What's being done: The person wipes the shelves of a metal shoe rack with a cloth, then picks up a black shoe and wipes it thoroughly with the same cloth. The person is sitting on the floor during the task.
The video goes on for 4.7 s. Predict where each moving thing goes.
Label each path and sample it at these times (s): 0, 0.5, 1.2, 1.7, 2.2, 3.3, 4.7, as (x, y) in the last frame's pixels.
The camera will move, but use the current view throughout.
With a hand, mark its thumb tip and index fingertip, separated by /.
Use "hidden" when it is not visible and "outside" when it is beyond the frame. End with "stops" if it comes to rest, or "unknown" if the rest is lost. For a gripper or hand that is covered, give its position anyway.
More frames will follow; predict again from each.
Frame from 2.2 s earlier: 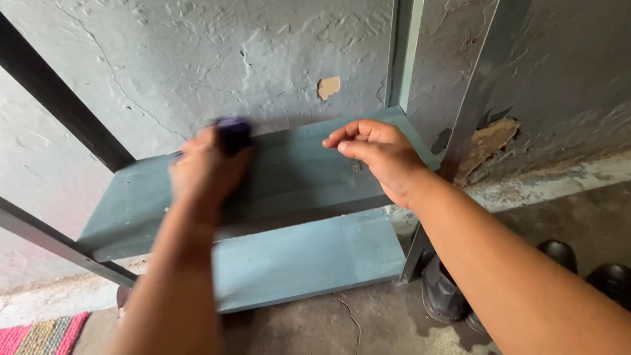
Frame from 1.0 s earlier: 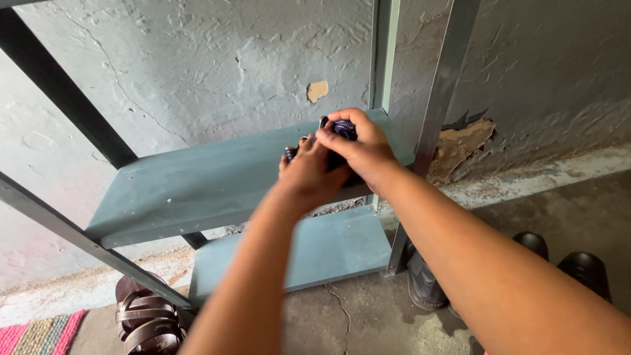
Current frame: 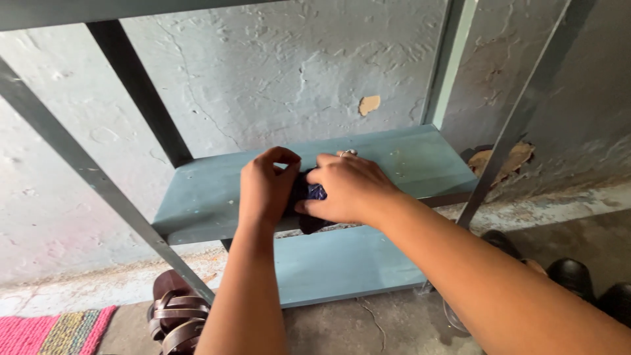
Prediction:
dark blue striped cloth: (310, 195) (408, 126) (423, 189) (311, 206) (398, 138) (332, 183) (338, 186)
left hand: (294, 164)/(294, 158) (286, 163)/(285, 159) (323, 173)/(289, 152) (314, 164)/(290, 155) (312, 149)/(283, 147) (277, 147)/(272, 167) (314, 181)/(327, 149)
right hand: (304, 211)/(318, 193) (406, 132)/(421, 127) (446, 205)/(440, 186) (326, 227)/(328, 207) (402, 155)/(392, 113) (312, 215)/(331, 187) (363, 221)/(378, 144)

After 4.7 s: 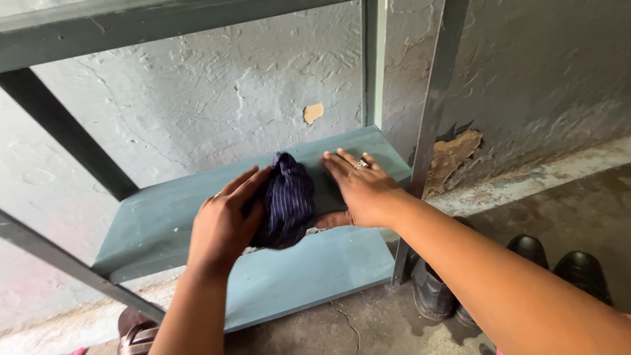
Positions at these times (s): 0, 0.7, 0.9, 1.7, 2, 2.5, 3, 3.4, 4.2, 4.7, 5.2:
dark blue striped cloth: (286, 202) (139, 223) (123, 227) (125, 210) (211, 173) (167, 174) (309, 154) (182, 201) (314, 175) (325, 164) (303, 191)
left hand: (262, 201)/(269, 168) (191, 212)/(173, 200) (194, 209)/(145, 202) (162, 195)/(134, 187) (258, 168)/(245, 154) (199, 182)/(148, 164) (336, 164)/(305, 144) (211, 212)/(166, 193) (288, 161)/(314, 160) (309, 169)/(320, 161) (226, 194)/(212, 188)

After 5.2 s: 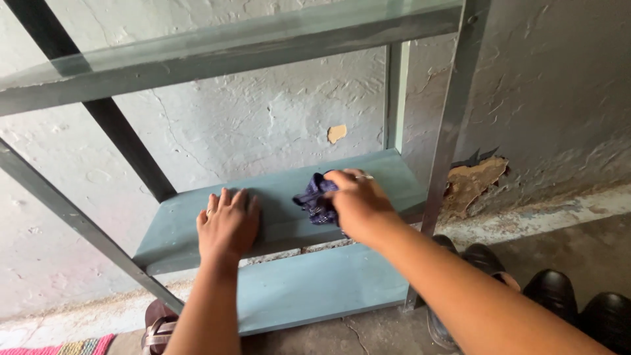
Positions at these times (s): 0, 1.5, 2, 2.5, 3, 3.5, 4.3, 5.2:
dark blue striped cloth: (320, 199) (355, 194) (292, 225) (307, 218) (336, 172) (254, 175) (351, 198) (371, 236)
left hand: (250, 196)/(239, 190) (238, 185)/(231, 188) (245, 188)/(233, 188) (254, 185)/(233, 189) (253, 180)/(237, 187) (241, 172)/(237, 187) (254, 175)/(244, 184) (247, 195)/(238, 196)
right hand: (346, 201)/(327, 189) (357, 203)/(352, 186) (309, 248)/(288, 224) (293, 256)/(307, 219) (335, 168)/(341, 167) (253, 194)/(255, 190) (359, 199)/(370, 193) (386, 237)/(387, 229)

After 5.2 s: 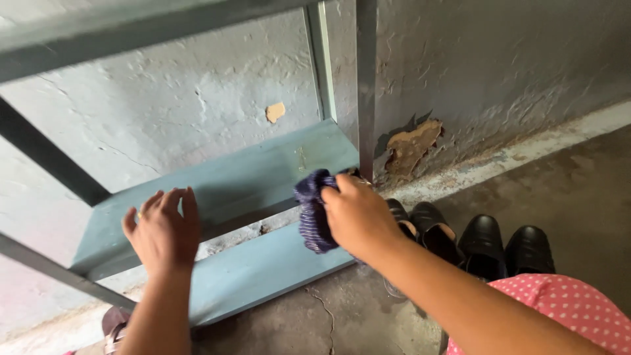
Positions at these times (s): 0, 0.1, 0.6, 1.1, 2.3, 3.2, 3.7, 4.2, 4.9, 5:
dark blue striped cloth: (317, 209) (332, 222) (346, 226) (318, 204) (363, 217) (351, 223) (312, 252) (338, 218) (347, 181) (345, 184)
left hand: (191, 190)/(183, 192) (190, 215)/(181, 209) (402, 269)/(346, 213) (314, 223)/(295, 196) (366, 228)/(362, 207) (364, 241)/(363, 226) (306, 249)/(305, 233) (311, 237)/(290, 223) (307, 251)/(274, 239) (307, 251)/(275, 239)
right hand: (331, 208)/(331, 201) (342, 209)/(345, 205) (341, 207)/(332, 191) (366, 153)/(369, 135) (359, 175)/(363, 169) (366, 187)/(369, 178) (345, 257)/(348, 235) (337, 227)/(332, 209) (354, 204)/(355, 188) (351, 202)/(353, 188)

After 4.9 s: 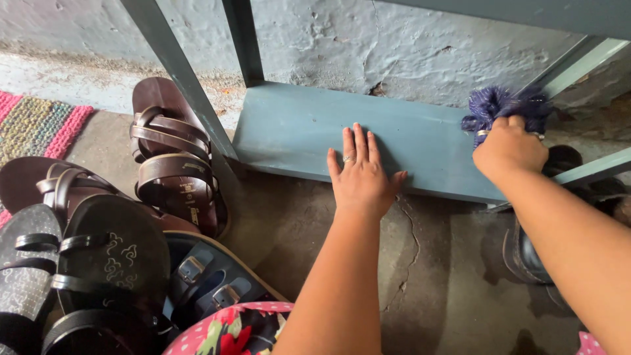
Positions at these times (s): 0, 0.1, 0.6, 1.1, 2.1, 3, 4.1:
dark blue striped cloth: (503, 110) (498, 114) (501, 155) (414, 128) (420, 164) (411, 160) (403, 157)
left hand: (403, 174)/(366, 131) (402, 175)/(367, 132) (403, 175)/(367, 133) (400, 152)/(359, 125) (425, 214)/(437, 174) (413, 197)/(418, 162) (420, 126)/(405, 105)
right hand: (489, 148)/(503, 127) (490, 143)/(502, 126) (458, 185)/(488, 159) (418, 161)/(409, 128) (482, 214)/(480, 172) (470, 192)/(462, 172) (468, 187)/(459, 170)

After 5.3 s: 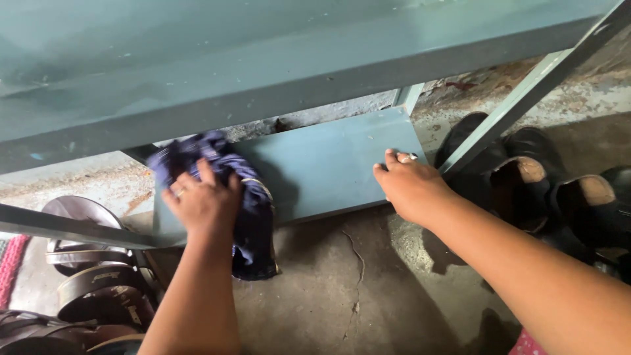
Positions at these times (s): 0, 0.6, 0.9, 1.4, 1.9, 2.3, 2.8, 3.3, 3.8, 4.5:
dark blue striped cloth: (232, 192) (254, 222) (317, 228) (280, 238) (101, 205) (101, 214) (20, 216) (127, 229) (185, 207) (200, 165)
left hand: (234, 176)/(196, 158) (248, 200)/(200, 207) (288, 201)/(274, 210) (258, 224)/(265, 219) outside/(33, 212) outside/(7, 191) outside/(71, 229) outside/(36, 198) (59, 213)/(66, 208) (203, 209)/(181, 196)
right hand: (397, 186)/(379, 163) (391, 180)/(384, 161) (378, 197)/(374, 177) (299, 244)/(285, 204) (120, 200)/(81, 166) (100, 236)/(92, 208) (25, 211)/outside (134, 245)/(121, 219) (208, 210)/(176, 203) (198, 131)/(201, 106)

